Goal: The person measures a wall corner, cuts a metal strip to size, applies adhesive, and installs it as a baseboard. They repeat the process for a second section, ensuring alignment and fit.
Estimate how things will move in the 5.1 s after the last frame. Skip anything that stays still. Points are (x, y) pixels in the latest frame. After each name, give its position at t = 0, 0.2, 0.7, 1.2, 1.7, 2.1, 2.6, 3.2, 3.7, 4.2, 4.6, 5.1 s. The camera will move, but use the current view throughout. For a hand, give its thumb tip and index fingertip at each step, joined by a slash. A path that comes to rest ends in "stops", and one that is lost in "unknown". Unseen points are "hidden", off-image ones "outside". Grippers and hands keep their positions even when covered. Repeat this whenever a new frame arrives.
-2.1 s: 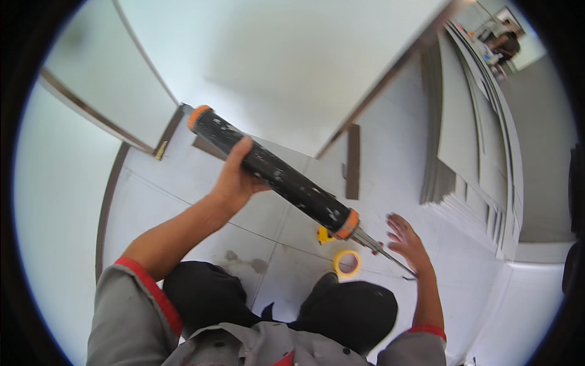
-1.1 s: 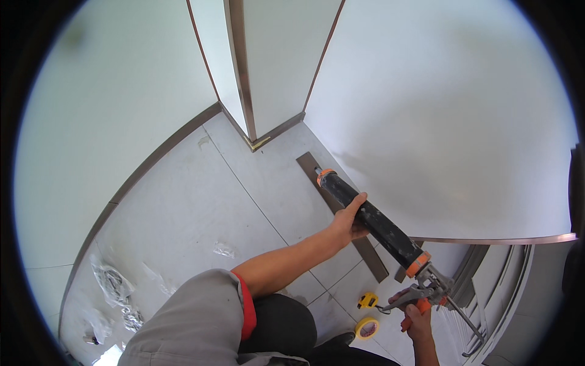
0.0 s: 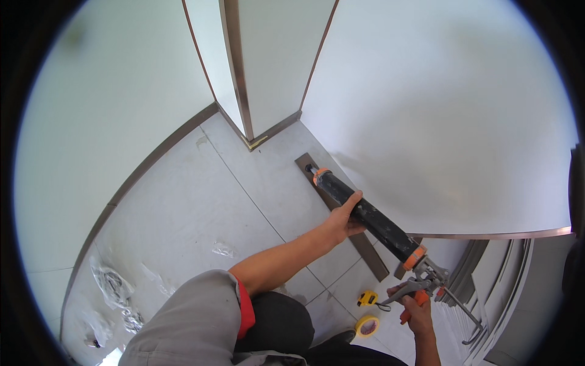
black and orange caulking gun: (381, 227) (381, 226) (406, 267) (408, 271) (410, 276) (408, 277) (416, 283) (418, 291) (415, 290) (418, 287) (419, 287) (418, 278)
left hand: (360, 192)/(364, 208) (362, 195)/(366, 211) (392, 241)/(391, 259) (392, 244)/(388, 263) (393, 256)/(386, 276) (388, 254)/(383, 272) (397, 265)/(393, 279) (410, 278)/(403, 291) (407, 277)/(400, 290) (407, 274)/(402, 286) (410, 268)/(405, 280) (392, 255)/(396, 266)
right hand: (405, 299)/(402, 287) (408, 302)/(403, 290) (424, 338)/(421, 328) (421, 334)/(417, 326) (418, 344)/(415, 336) (415, 340)/(413, 333) (419, 349)/(416, 341) (420, 354)/(417, 350) (419, 353)/(417, 350) (438, 354)/(420, 345) (446, 352)/(426, 338) (441, 329)/(437, 321)

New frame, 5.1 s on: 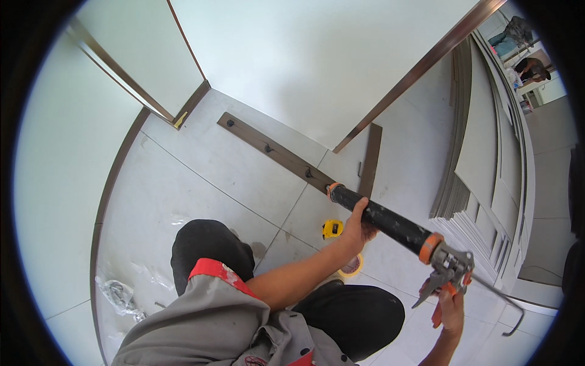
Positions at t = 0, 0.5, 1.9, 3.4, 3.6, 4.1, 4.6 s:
black and orange caulking gun: (395, 225) (405, 241) (428, 254) (416, 211) stops
long brown metal baseboard strip: (286, 158) (286, 158) (286, 158) (279, 158) (281, 159) (281, 159) (271, 139)
left hand: (364, 199)/(374, 212) (389, 220)/(391, 226) (356, 255)/(352, 241) (250, 154)/(252, 160) (237, 142)/(238, 150) (240, 141)/(238, 147) (238, 127)/(237, 127)
right hand: (442, 289)/(437, 275) (442, 299)/(435, 295) (403, 282)/(411, 277) (348, 209)/(347, 208) (351, 210)/(350, 209) (348, 205)/(348, 208) (347, 190)/(350, 191)

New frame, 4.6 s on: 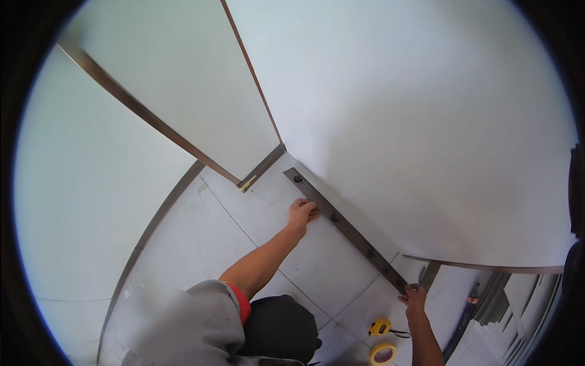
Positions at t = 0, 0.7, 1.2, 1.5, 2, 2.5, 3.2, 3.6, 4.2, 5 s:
long brown metal baseboard strip: (348, 231) (337, 211) (331, 203) (329, 202) (326, 202) (321, 202) (322, 199) (324, 199) (325, 192) (323, 187)
left hand: (314, 204)/(312, 203) (318, 191)/(315, 191) (319, 181)/(315, 184) (318, 179)/(312, 181) (318, 177)/(305, 169) (318, 177)/(306, 167) (317, 175)/(304, 165) (316, 174)/(302, 162) (310, 165)/(295, 154) (301, 158)/(289, 150)
right hand: (407, 287)/(408, 287) (399, 290)/(403, 282) (404, 284)/(402, 280) (404, 282)/(401, 280) (397, 286)/(397, 287) (392, 286)/(393, 288) (394, 285)/(396, 284) (396, 283)/(397, 282) (405, 276)/(403, 275) (406, 274)/(405, 274)

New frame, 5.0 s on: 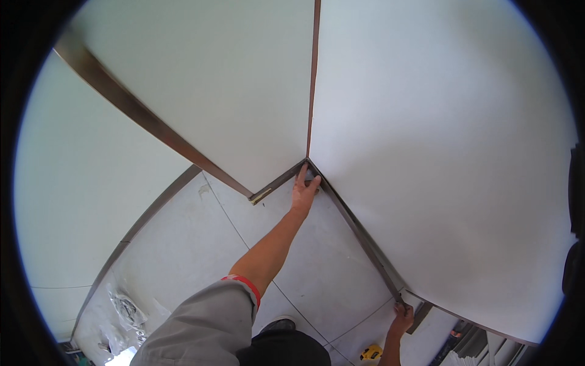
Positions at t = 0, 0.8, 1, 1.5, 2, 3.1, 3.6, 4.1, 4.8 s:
left hand: (321, 178)/(307, 165) (322, 179)/(308, 165) (322, 178)/(308, 164) (322, 182)/(309, 165) (326, 190)/(312, 169) (312, 176)/(297, 156) (310, 178)/(296, 157) (325, 187)/(303, 157) (352, 215)/(350, 198)
right hand: (401, 306)/(400, 306) (401, 306)/(400, 306) (402, 306)/(400, 306) (403, 305)/(401, 305) (402, 304)/(400, 302) (401, 283)/(400, 285) (401, 282)/(403, 283) (399, 286)/(402, 289) (416, 360)/(419, 358)

